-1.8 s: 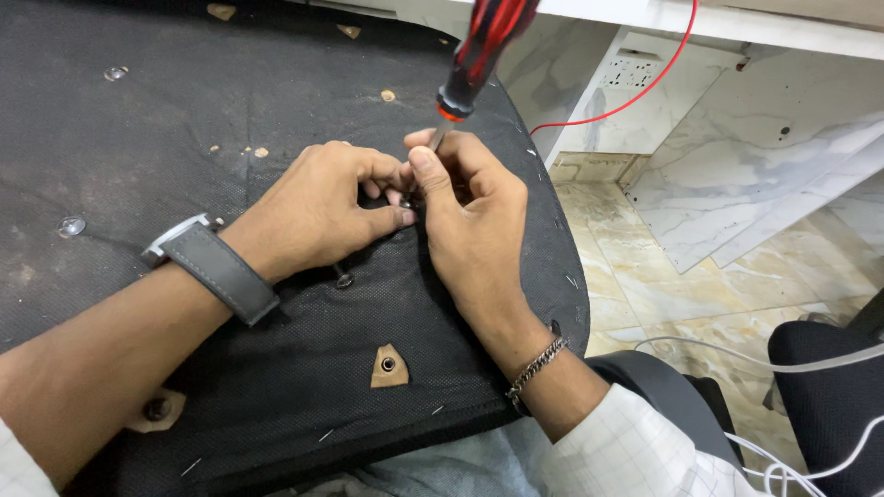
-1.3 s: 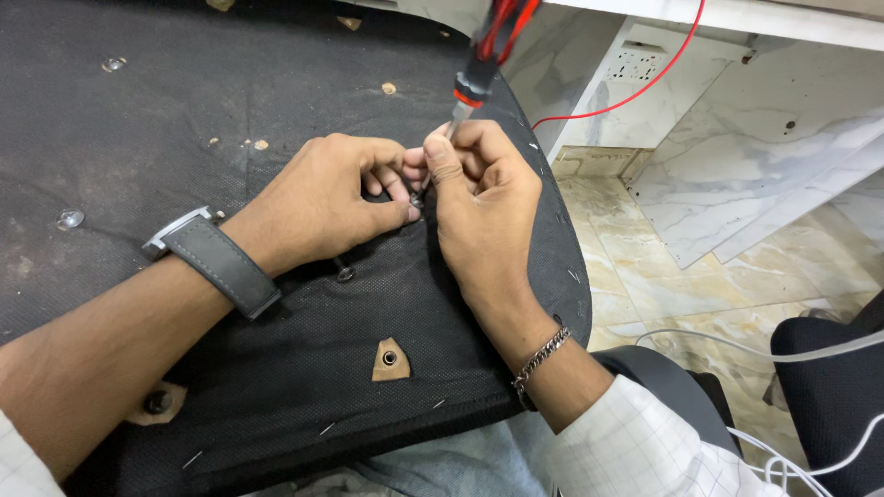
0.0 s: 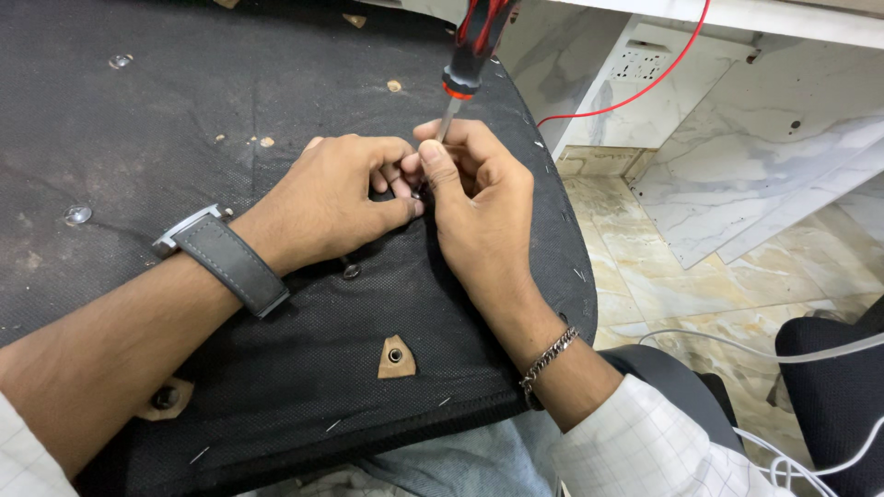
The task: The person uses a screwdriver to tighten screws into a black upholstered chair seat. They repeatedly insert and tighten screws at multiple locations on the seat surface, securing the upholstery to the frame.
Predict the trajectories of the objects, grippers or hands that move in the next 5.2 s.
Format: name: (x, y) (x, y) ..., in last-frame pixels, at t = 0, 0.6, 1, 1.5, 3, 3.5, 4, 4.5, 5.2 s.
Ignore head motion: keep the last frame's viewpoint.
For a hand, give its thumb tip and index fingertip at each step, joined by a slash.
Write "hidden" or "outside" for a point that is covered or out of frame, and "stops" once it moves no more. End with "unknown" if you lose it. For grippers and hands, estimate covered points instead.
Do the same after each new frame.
red and black screwdriver: (464, 73) (493, 77) (499, 79) (501, 86) (509, 101) (481, 103) (491, 93) (498, 92) (486, 79)
left hand: (417, 206)/(403, 193) (415, 208)/(406, 197) (415, 210)/(404, 202) (418, 213)/(413, 194) (425, 203)/(428, 186) (417, 190)/(428, 182) (421, 196)/(422, 190) (420, 192)/(423, 187) (427, 214)/(426, 204)
right hand: (425, 145)/(418, 134) (433, 143)/(437, 150) (446, 140)/(440, 132) (439, 143)/(442, 147) (450, 136)/(447, 141) (430, 145)/(421, 131) (437, 135)/(425, 142) (435, 140)/(449, 155) (441, 136)/(439, 154)

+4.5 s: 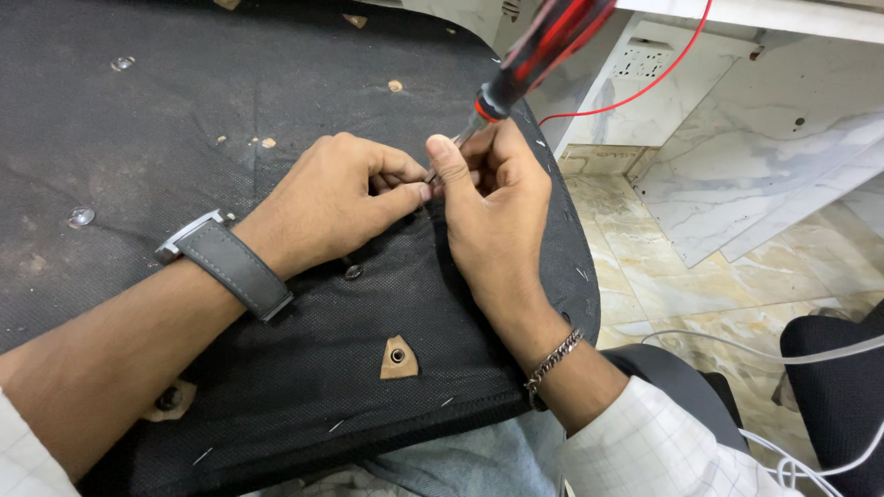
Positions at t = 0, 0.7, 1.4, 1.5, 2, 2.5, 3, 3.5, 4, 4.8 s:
red and black screwdriver: (500, 92) (488, 79) (487, 93) (485, 95) (487, 92) (498, 90) (495, 89) (476, 82) (495, 94) (477, 92)
left hand: (422, 193)/(425, 188) (429, 215)/(428, 205) (422, 200)/(418, 201) (422, 197)/(418, 200) (424, 195)/(423, 195) (426, 195)/(412, 205) (427, 195)/(413, 188) (429, 209)/(422, 191) (426, 201)/(420, 190) (420, 200)/(417, 195)
right hand: (437, 140)/(451, 156) (443, 137)/(441, 154) (437, 136)/(431, 141) (439, 141)/(430, 133) (433, 145)/(448, 162) (446, 138)/(433, 141) (449, 138)/(433, 137) (437, 140)/(437, 157) (440, 142)/(451, 151) (428, 148)/(441, 162)

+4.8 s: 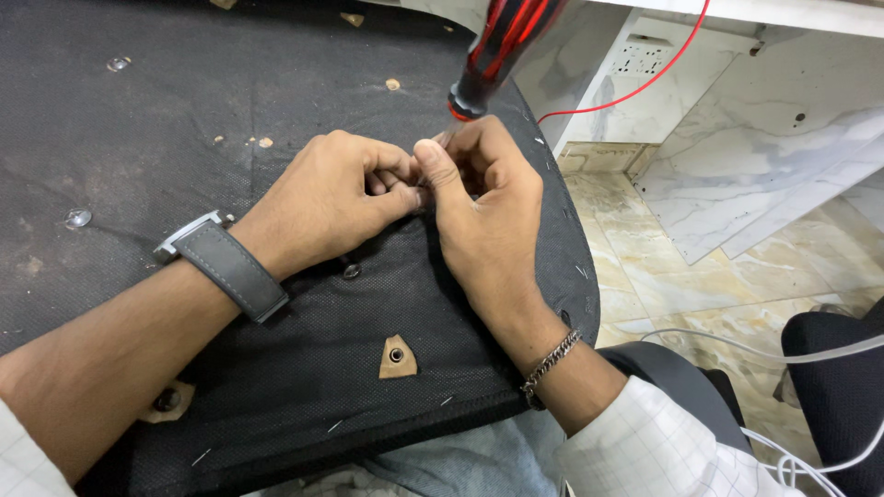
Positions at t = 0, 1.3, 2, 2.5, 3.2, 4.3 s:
right hand: (425, 147)/(438, 160) (429, 149)/(440, 157) (439, 146)/(434, 142) (428, 144)/(435, 153) (433, 140)/(421, 137) (429, 147)/(422, 144)

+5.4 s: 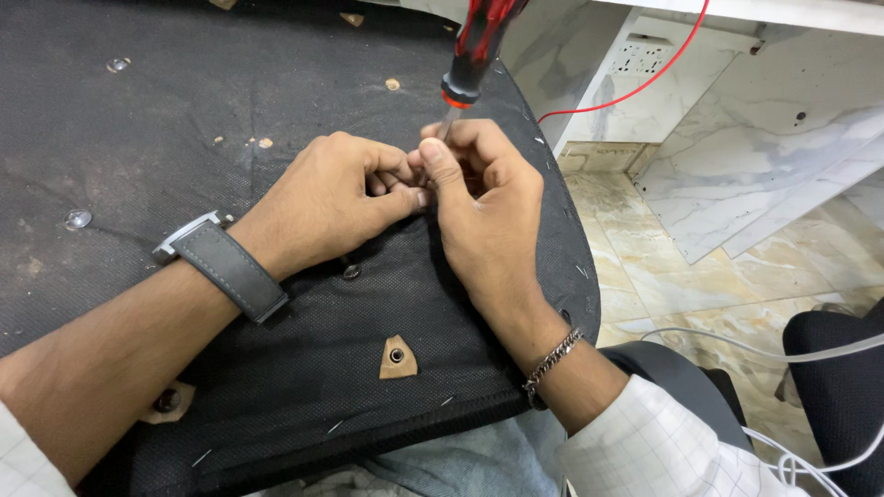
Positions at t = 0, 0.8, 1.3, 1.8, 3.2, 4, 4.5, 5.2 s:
red and black screwdriver: (464, 79) (495, 84) (483, 77) (442, 89) (447, 79) (467, 88) (455, 92) (441, 106)
right hand: (428, 145)/(429, 148) (443, 134)/(437, 144) (449, 138)/(434, 128) (426, 152)/(424, 149) (428, 150)/(421, 146) (423, 148)/(445, 172) (418, 150)/(437, 169) (403, 160)/(440, 185)

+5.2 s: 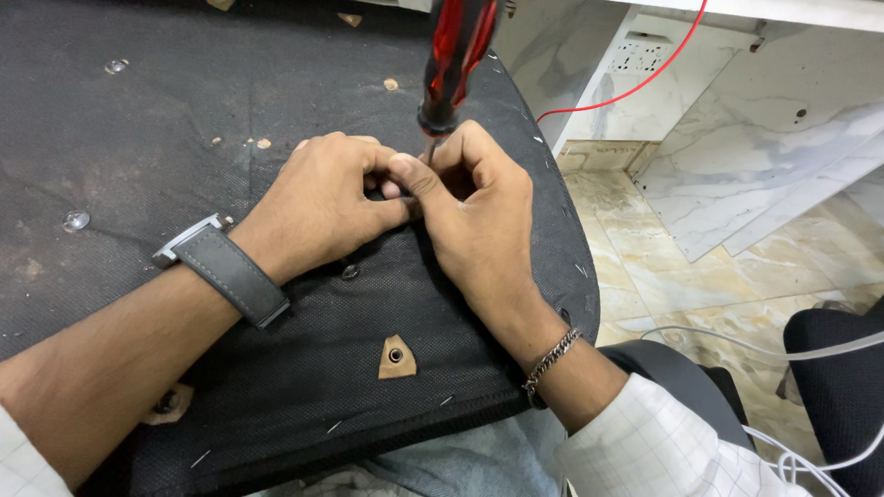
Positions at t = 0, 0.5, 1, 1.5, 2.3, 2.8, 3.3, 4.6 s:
red and black screwdriver: (441, 105) (450, 93) (488, 96) (486, 87) (477, 77) (463, 81) (475, 81) (455, 78)
right hand: (403, 159)/(440, 184) (411, 155)/(433, 179) (423, 152)/(418, 139) (429, 144)/(429, 118) (444, 145)/(432, 144) (435, 149)/(421, 138) (444, 146)/(423, 138) (433, 141)/(422, 145)

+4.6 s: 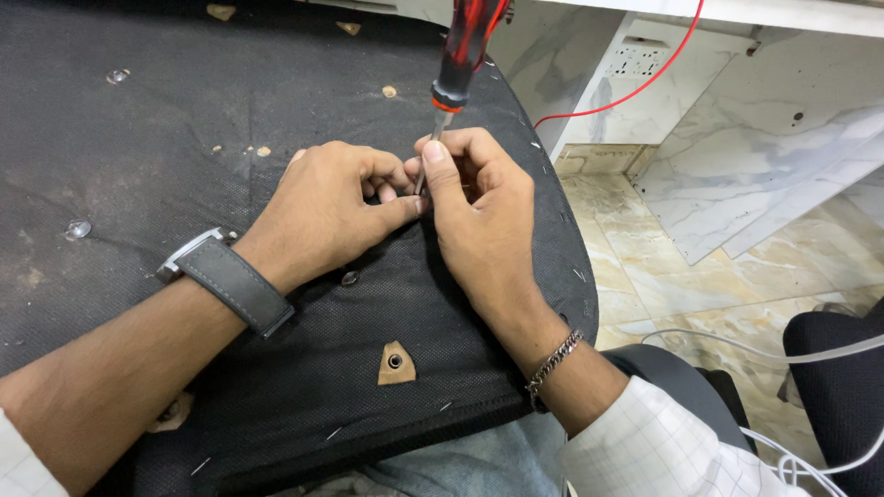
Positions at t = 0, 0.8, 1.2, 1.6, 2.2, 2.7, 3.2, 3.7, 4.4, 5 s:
red and black screwdriver: (452, 83) (469, 80) (467, 82) (454, 82) (455, 83) (458, 89) (431, 79) (393, 94) (420, 99) (470, 93)
left hand: (416, 205)/(404, 200) (419, 208)/(404, 203) (420, 207)/(405, 205) (417, 207)/(405, 208) (415, 207)/(399, 204) (416, 208)/(402, 201) (413, 205)/(399, 204) (397, 195)/(390, 200) (405, 195)/(390, 210) (415, 207)/(406, 204)
right hand: (430, 145)/(419, 149) (448, 148)/(425, 133) (448, 148)/(424, 138) (438, 148)/(424, 143) (433, 152)/(425, 142) (430, 152)/(429, 149) (426, 154)/(415, 139) (411, 159)/(401, 142) (415, 155)/(408, 152) (432, 147)/(438, 160)

